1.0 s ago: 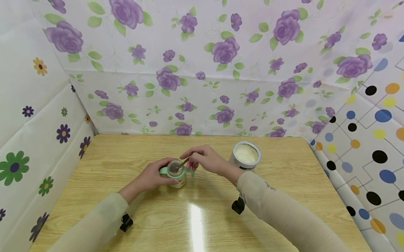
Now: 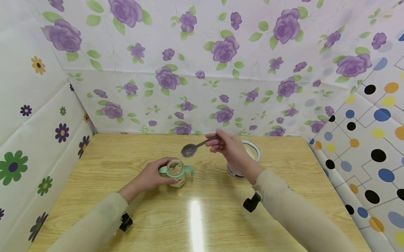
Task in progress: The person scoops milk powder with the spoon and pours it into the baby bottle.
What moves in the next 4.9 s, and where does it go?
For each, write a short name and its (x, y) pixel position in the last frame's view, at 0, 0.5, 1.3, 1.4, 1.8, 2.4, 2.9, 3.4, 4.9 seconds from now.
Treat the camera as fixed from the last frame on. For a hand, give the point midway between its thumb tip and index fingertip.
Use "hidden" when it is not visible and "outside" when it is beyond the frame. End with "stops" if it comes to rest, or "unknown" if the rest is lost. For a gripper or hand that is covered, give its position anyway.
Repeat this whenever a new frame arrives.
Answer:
gray-brown spoon: (199, 145) (248, 138) (253, 150) (253, 150) (253, 150) (252, 150) (253, 148) (254, 147) (255, 153)
left hand: (177, 169) (178, 169) (177, 167) (177, 162) (211, 148) (237, 153) (242, 154) stops
right hand: (209, 133) (258, 131) (259, 142) (259, 142) (258, 142) (257, 142) (258, 141) (255, 144) (261, 150)

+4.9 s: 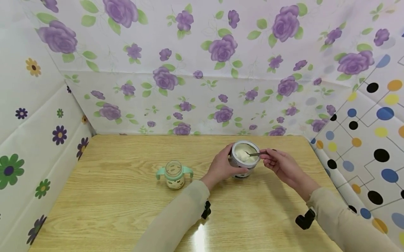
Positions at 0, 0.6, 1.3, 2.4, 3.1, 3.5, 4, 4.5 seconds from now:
left hand: (240, 156) (240, 156) (240, 156) (240, 156) (240, 156) (239, 155) (228, 147) (190, 153)

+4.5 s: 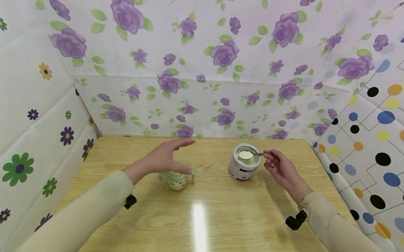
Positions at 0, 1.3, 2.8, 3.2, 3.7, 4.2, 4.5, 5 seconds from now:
gray-brown spoon: (256, 154) (257, 155) (241, 136) (206, 141) (190, 157) (184, 161) stops
left hand: (192, 154) (179, 173) stops
right hand: (265, 149) (265, 150) (251, 131) (218, 133) (199, 146) (189, 150) stops

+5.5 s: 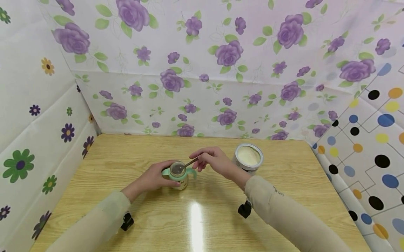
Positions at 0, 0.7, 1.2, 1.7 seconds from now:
gray-brown spoon: (187, 165) (187, 163) (196, 153) (250, 138)
right hand: (192, 155) (190, 153) (208, 141) (263, 131)

